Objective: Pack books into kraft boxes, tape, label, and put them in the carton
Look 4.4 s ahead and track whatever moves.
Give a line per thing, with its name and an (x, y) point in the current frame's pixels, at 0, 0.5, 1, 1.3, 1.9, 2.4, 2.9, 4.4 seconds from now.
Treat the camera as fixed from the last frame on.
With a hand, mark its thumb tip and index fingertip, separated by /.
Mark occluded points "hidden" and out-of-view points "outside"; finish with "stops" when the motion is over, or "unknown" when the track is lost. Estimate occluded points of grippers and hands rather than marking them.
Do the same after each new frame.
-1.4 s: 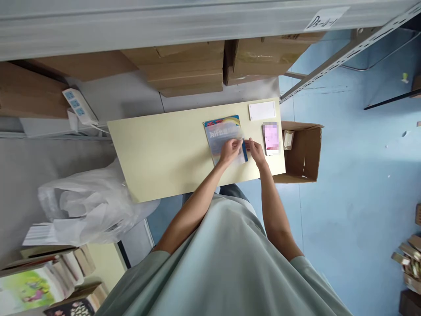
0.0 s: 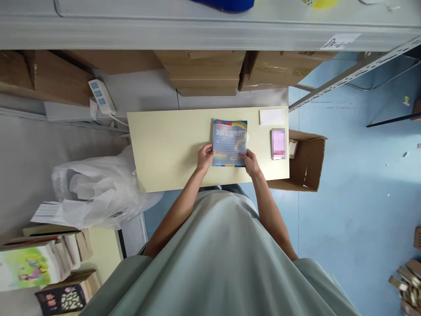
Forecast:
blue book with translucent plastic sleeve: (230, 142) (179, 147) (154, 141) (153, 141) (152, 142) (152, 142) (152, 142) hidden
left hand: (216, 150)/(214, 145) (167, 159)/(164, 154) (142, 155)/(142, 149) (140, 157)/(141, 149) (78, 220)/(83, 209) outside/(98, 314) outside outside
right hand: (240, 150)/(239, 152) (197, 154)/(199, 153) (172, 150)/(173, 149) (173, 150)/(176, 146) (129, 192)/(140, 184) (110, 279)/(122, 264) outside outside

